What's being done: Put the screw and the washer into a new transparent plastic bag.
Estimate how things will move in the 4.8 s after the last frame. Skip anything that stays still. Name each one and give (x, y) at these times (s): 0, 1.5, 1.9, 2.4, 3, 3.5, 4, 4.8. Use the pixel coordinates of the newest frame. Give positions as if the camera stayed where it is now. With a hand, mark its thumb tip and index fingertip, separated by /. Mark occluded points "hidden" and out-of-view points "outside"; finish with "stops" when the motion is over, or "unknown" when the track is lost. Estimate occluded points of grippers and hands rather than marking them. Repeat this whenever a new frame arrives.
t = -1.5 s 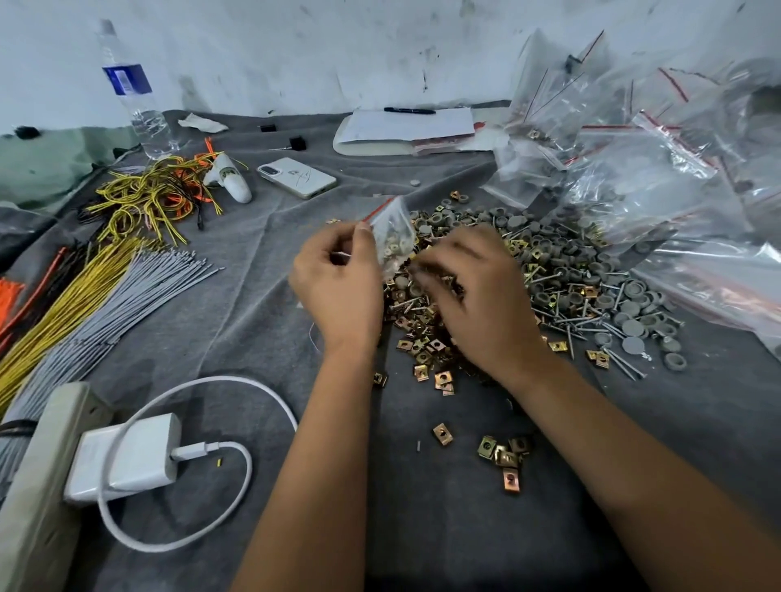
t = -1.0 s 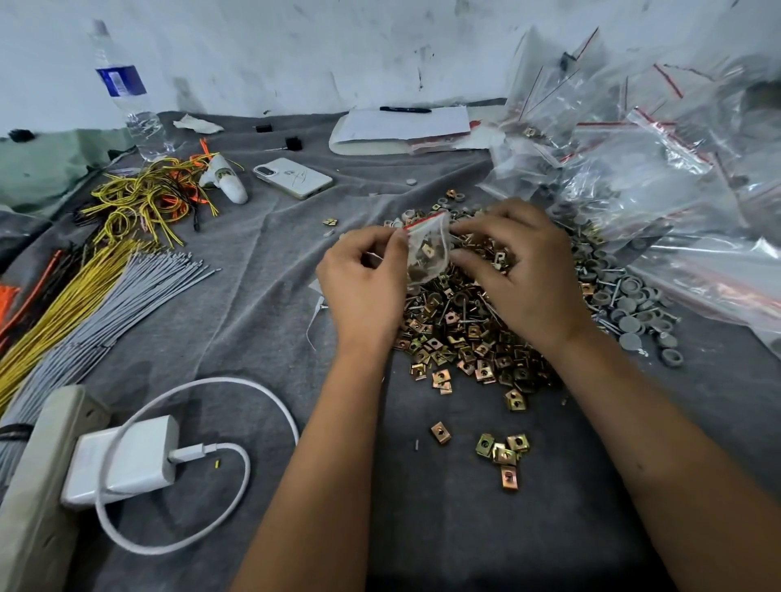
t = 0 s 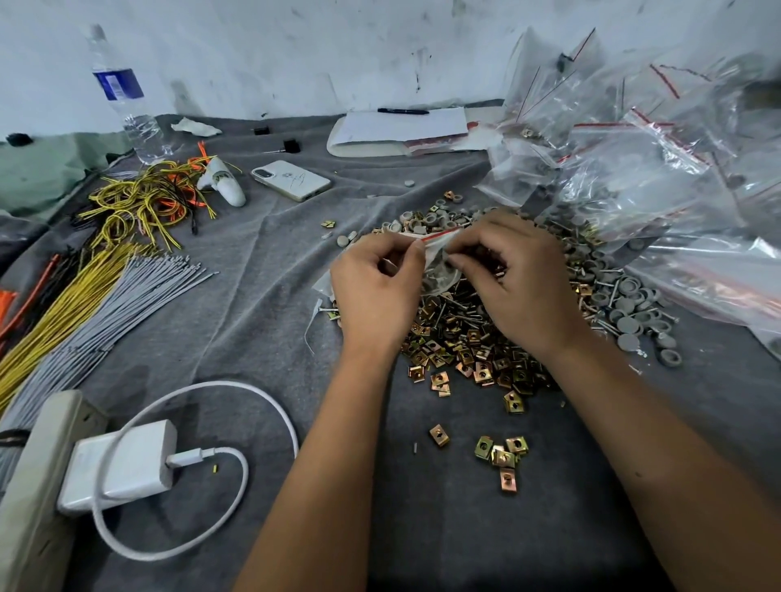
clear zip bag filled with screws and washers: (436, 262) (415, 251) (425, 257) (399, 246) (427, 257) (401, 249) (427, 261) (394, 250)
left hand: (416, 244)/(427, 246) (389, 236)/(399, 239) (402, 240)/(414, 244) (369, 236)/(382, 237) (402, 241)/(414, 244) (371, 236)/(386, 241) (409, 243)/(420, 249) (365, 236)/(380, 241)
right hand: (455, 254)/(454, 247) (444, 269)/(444, 259) (447, 255)/(451, 238) (432, 308)/(433, 295) (451, 250)/(453, 236) (435, 305)/(451, 293) (441, 275)/(437, 253) (427, 318)/(441, 309)

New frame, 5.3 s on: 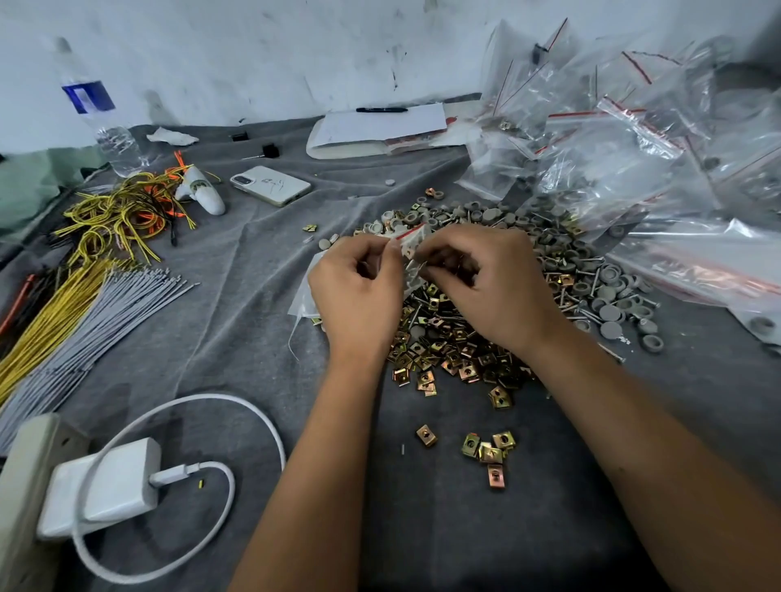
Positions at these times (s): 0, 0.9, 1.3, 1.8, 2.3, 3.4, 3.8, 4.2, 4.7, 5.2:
clear zip bag filled with screws and washers: (409, 254) (386, 250) (404, 256) (409, 260) (389, 251) (393, 256) (398, 256) (423, 259) (405, 254) (416, 260)
left hand: (391, 245)/(404, 251) (353, 237)/(370, 243) (378, 242)/(391, 247) (384, 244)/(395, 252) (359, 236)/(374, 243) (362, 239)/(376, 243) (371, 238)/(385, 247) (408, 245)/(415, 251) (374, 238)/(389, 253) (390, 241)/(402, 250)
right hand: (425, 268)/(421, 249) (419, 321)/(428, 305) (439, 254)/(437, 251) (431, 252)/(426, 223) (411, 311)/(423, 291) (433, 312)/(425, 290) (439, 276)/(435, 263) (430, 276)/(434, 260) (425, 305)/(444, 288) (451, 244)/(448, 247)

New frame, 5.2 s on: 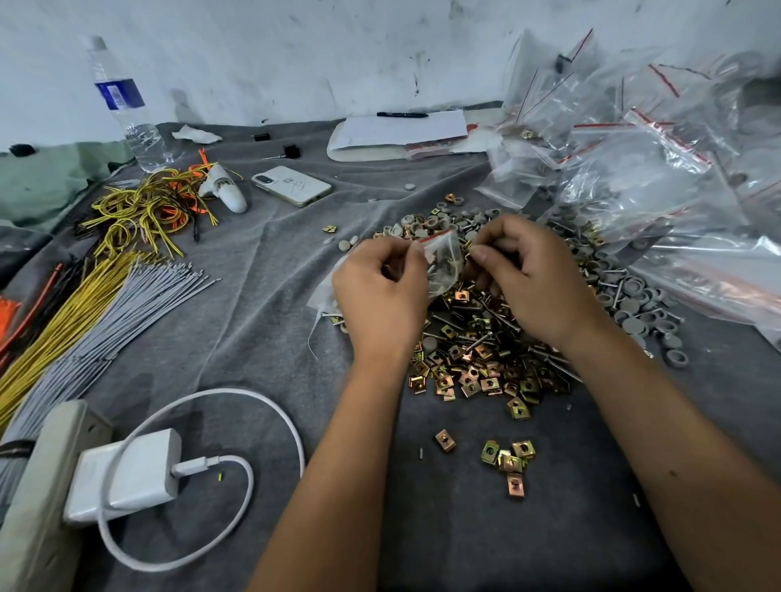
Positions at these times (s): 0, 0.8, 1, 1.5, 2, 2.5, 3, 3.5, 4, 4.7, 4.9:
clear zip bag filled with screws and washers: (439, 265) (453, 274) (455, 286) (411, 259) (415, 260) (446, 276) (417, 262) (419, 262) (439, 271) (414, 258) (413, 259)
left hand: (414, 244)/(425, 254) (442, 253)/(444, 261) (457, 259)/(454, 269) (380, 236)/(391, 262) (383, 235)/(397, 261) (432, 242)/(435, 257) (386, 238)/(399, 265) (388, 235)/(400, 264) (419, 240)/(424, 261) (380, 235)/(395, 263) (378, 235)/(391, 264)
right hand: (474, 250)/(472, 253) (455, 283)/(468, 283) (461, 277)/(479, 282) (442, 323)/(443, 304) (445, 340)/(436, 325) (455, 267)/(450, 246) (452, 317)/(439, 294) (450, 283)/(455, 268) (453, 266)/(453, 249) (448, 314)/(442, 289) (450, 292)/(447, 279)

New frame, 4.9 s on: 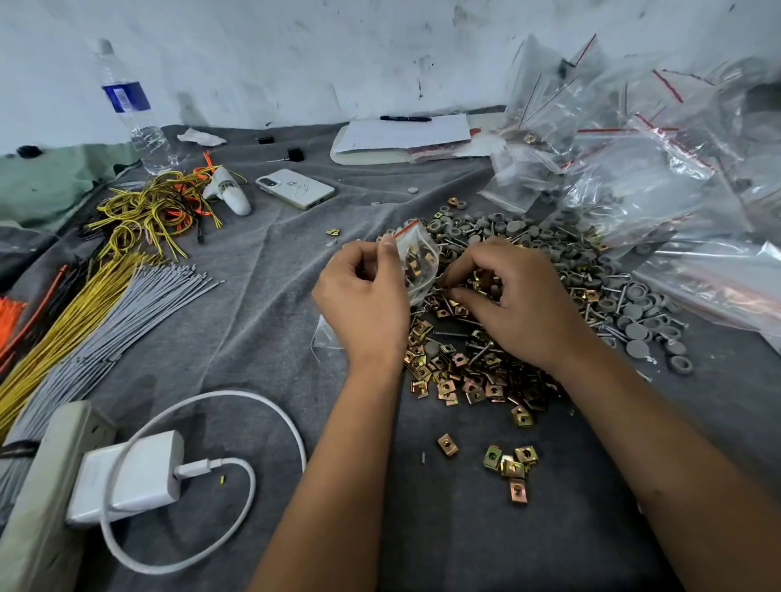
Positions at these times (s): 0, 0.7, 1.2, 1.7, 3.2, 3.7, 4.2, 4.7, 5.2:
clear zip bag filled with screws and washers: (416, 262) (413, 262) (429, 271) (416, 262) (413, 263) (417, 263) (417, 264) (418, 265) (443, 281)
left hand: (382, 239)/(395, 268) (377, 239)/(393, 267) (402, 240)/(414, 263) (380, 240)/(396, 262) (380, 238)/(394, 266) (384, 237)/(397, 267) (383, 238)/(398, 263) (385, 238)/(400, 261) (433, 243)/(434, 258)
right hand: (453, 296)/(450, 283) (448, 312)/(434, 296) (456, 264)/(453, 254) (459, 275)/(459, 259) (461, 280)/(451, 271) (442, 311)/(461, 287) (436, 313)/(445, 292) (442, 280)/(432, 257) (447, 281)/(448, 255)

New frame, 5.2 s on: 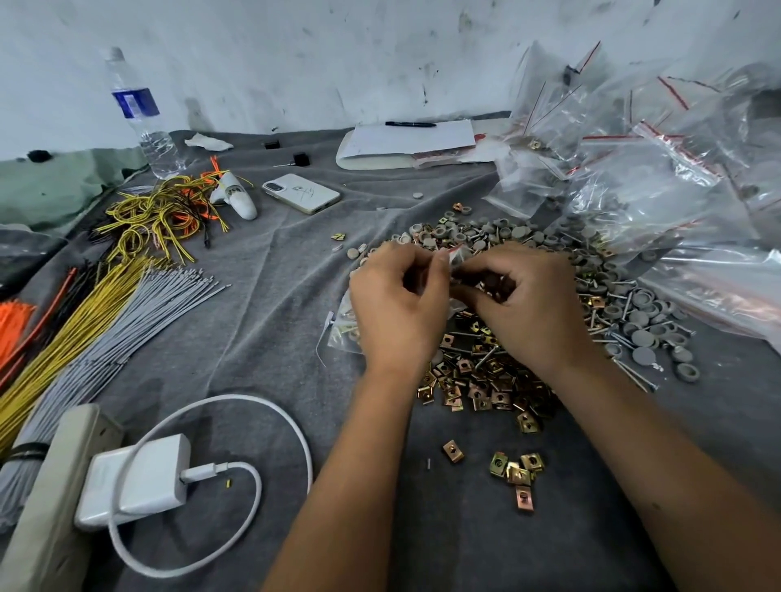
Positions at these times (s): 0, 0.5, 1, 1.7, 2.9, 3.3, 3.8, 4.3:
clear zip bag filled with screws and washers: (449, 287) (459, 258) (477, 283) (502, 306) (510, 303) (507, 317) stops
left hand: (439, 249)/(440, 264) (447, 209)/(457, 219) (425, 230)/(441, 246) (447, 248)/(443, 242) (489, 288)/(469, 221) (486, 262)/(480, 260) (487, 269)/(484, 265) (476, 257)/(474, 259)
right hand: (453, 287)/(454, 261) (545, 206)/(470, 220) (500, 237)/(492, 259) (527, 225)/(520, 233) (524, 230)/(524, 227) (497, 252)/(498, 246) (494, 258)/(494, 255) (510, 242)/(512, 243)

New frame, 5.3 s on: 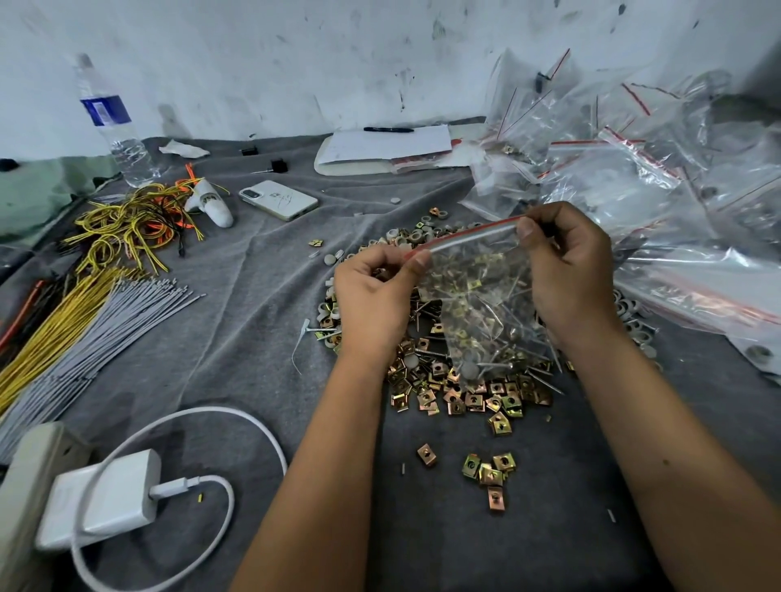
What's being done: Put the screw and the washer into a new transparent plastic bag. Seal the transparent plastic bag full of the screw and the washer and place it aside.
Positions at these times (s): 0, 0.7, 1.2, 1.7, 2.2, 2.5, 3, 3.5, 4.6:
clear zip bag filled with screws and washers: (482, 295) (480, 288) (597, 168) (599, 201) (614, 194) (622, 198) stops
empty clear zip bag with red strip: hidden hidden hidden (716, 285) (723, 282) (741, 292) (758, 242) (445, 240) (418, 248)
left hand: (425, 258)/(423, 263) (442, 238)/(447, 246) (588, 186)/(585, 187) (635, 239)/(617, 208) (671, 218)/(684, 201) (676, 270)/(670, 252) (657, 198)/(651, 216) (425, 242)/(426, 249) (440, 257)/(432, 275)
right hand: (520, 222)/(516, 224) (525, 217)/(509, 225) (675, 108)/(647, 126) (737, 275)/(753, 277) (728, 286)/(741, 284) (747, 313)/(776, 314) (760, 208)/(746, 244) (458, 251)/(459, 238) (444, 280)/(439, 271)

